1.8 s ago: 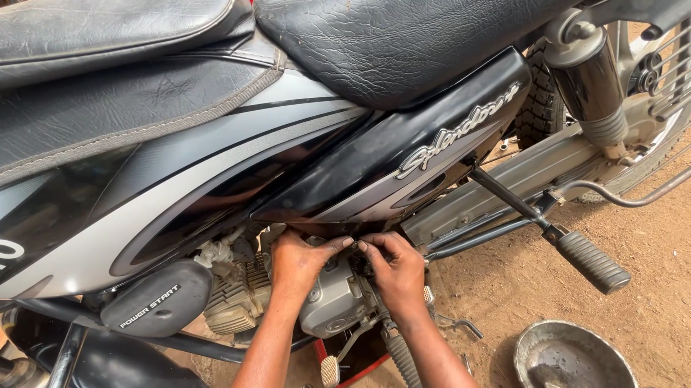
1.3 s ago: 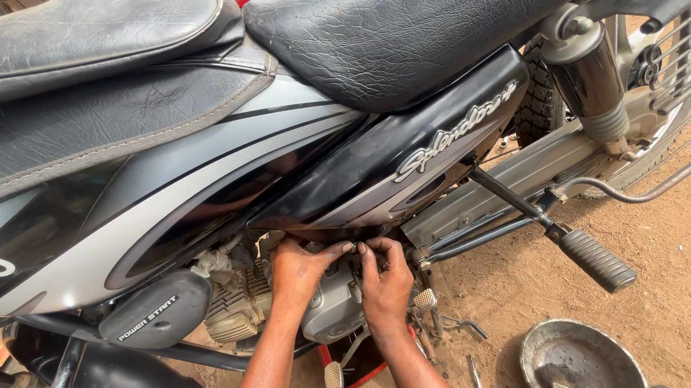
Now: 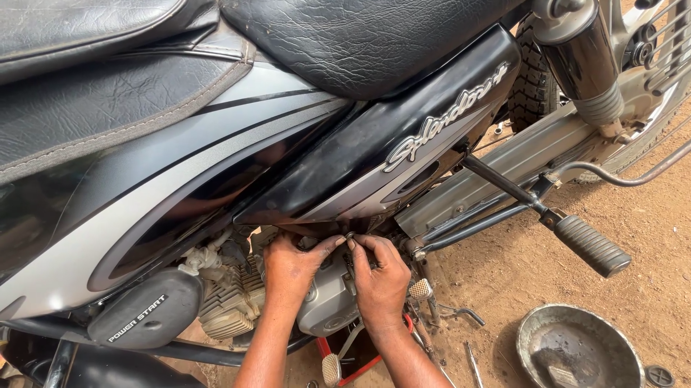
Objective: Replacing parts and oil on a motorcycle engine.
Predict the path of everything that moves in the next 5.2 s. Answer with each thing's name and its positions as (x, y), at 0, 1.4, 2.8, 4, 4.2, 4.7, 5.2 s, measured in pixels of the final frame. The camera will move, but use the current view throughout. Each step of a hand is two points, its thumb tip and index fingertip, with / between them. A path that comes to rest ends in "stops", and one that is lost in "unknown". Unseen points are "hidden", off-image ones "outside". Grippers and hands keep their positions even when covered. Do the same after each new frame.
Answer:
greasy dark rag: hidden outside (477, 344) (454, 340) (452, 343) (470, 375) (509, 375)
small metal screw: (350, 236) (361, 224) (361, 224) hidden hidden hidden hidden
left hand: (341, 241)/(319, 229) (355, 228)/(312, 202) (363, 224)/(315, 204) (367, 221)/(324, 192) (371, 219)/(324, 188) (376, 214)/(329, 183) (378, 206)/(330, 177)
right hand: (354, 244)/(358, 240) (380, 244)/(374, 227) (478, 356)/(481, 339) (452, 335)/(461, 323) (455, 337)/(459, 325) (467, 350)/(472, 345) (510, 356)/(514, 349)

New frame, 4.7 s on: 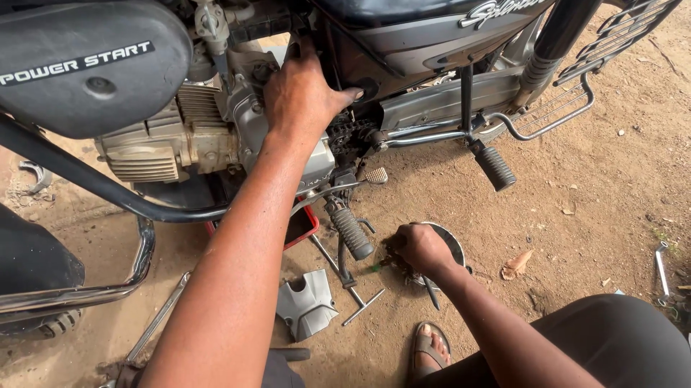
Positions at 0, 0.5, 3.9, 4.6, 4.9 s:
greasy dark rag: (402, 257) (420, 258) (451, 233) (465, 268) (467, 283)
left hand: (359, 93)/(306, 42) (350, 89)/(299, 39) (344, 70)/(315, 50) (342, 79)/(306, 42) (344, 81)/(305, 39)
right hand: (395, 240)/(397, 237) (415, 246)/(417, 242) (448, 220)/(452, 227) (467, 243)/(479, 250) (382, 258)/(387, 263)

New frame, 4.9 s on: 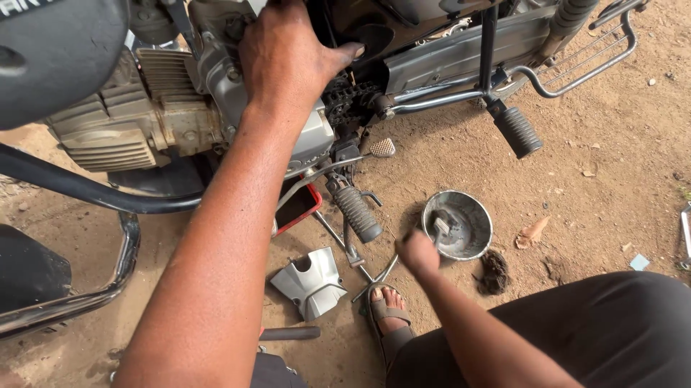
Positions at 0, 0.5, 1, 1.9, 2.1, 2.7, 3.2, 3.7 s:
green-handled screwdriver: (389, 269) (413, 252) (438, 233) hidden hidden hidden hidden hidden
small metal screw: hidden hidden hidden hidden hidden (389, 44) (373, 65) hidden
left hand: (354, 47)/outside (368, 69)/(293, 9) (387, 58)/outside (378, 45)/outside (378, 46)/outside (433, 92)/(448, 111) (402, 88)/(436, 105) (410, 87)/(445, 101)

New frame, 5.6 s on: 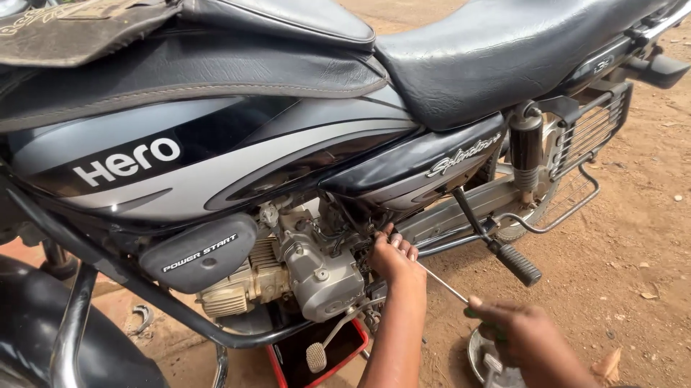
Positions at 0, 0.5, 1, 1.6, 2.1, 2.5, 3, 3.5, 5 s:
green-handled screwdriver: (445, 285) (445, 295) (436, 294) (427, 284) (436, 275) (432, 276) (429, 276) (436, 266) (420, 267)
left hand: (381, 234)/(389, 227) (378, 233)/(383, 227) (366, 238)/(375, 232) (367, 235)/(375, 229) (367, 233)/(367, 235) (358, 233)/(368, 230) (358, 230)/(363, 230) (348, 238)/(346, 241) (329, 261)/(302, 265)
right hand: (465, 307)/(467, 308) (472, 310)/(464, 331) unknown

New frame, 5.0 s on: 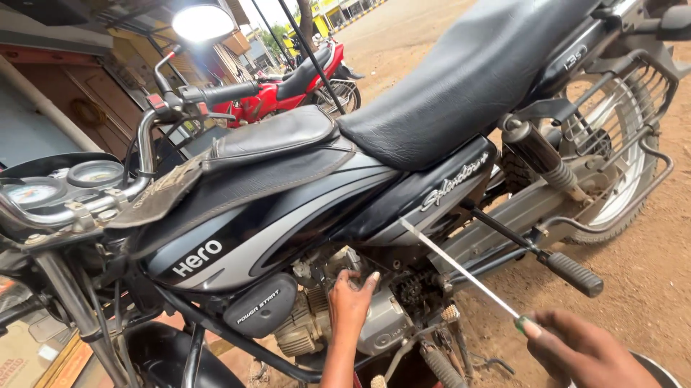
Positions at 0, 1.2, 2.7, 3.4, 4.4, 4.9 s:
green-handled screwdriver: (475, 280) (382, 238) (361, 262) (393, 227) (404, 216) (398, 218)
left hand: (377, 274)/(358, 275) (389, 236)/(368, 235) (391, 236)/(362, 243) (389, 244)/(363, 241) (387, 246)/(360, 246) (388, 247)/(369, 248)
right hand: (532, 327)/(537, 325) (407, 240)/(417, 234) (401, 262)/(401, 255) (415, 238)/(414, 233) stops

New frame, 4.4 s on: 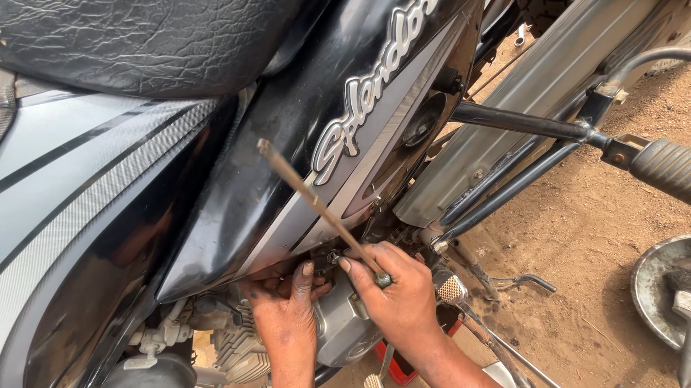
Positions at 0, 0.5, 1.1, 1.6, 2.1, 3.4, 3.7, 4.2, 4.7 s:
green-handled screwdriver: (335, 224) (324, 229) (356, 198) (353, 228) (366, 234) (431, 287) (499, 340) hidden hidden
black Splendor side panel: (329, 151) (329, 151) (329, 151) (329, 151) (329, 151) (329, 151) (329, 151) (341, 161) (366, 152)
left hand: (308, 265)/(269, 258) (310, 267)/(284, 261) (317, 266)/(284, 260) (325, 263)/(281, 254) (319, 259)/(278, 247) (327, 254)/(271, 234) (313, 252)/(269, 225) (316, 246)/(288, 215) (320, 232)/(310, 194)
right hand: (349, 265)/(350, 256) (344, 266)/(347, 260) (340, 267)/(353, 267) (346, 273)/(357, 262) (355, 275)/(360, 267) (382, 318)/(384, 305) (457, 350)/(461, 346) unknown

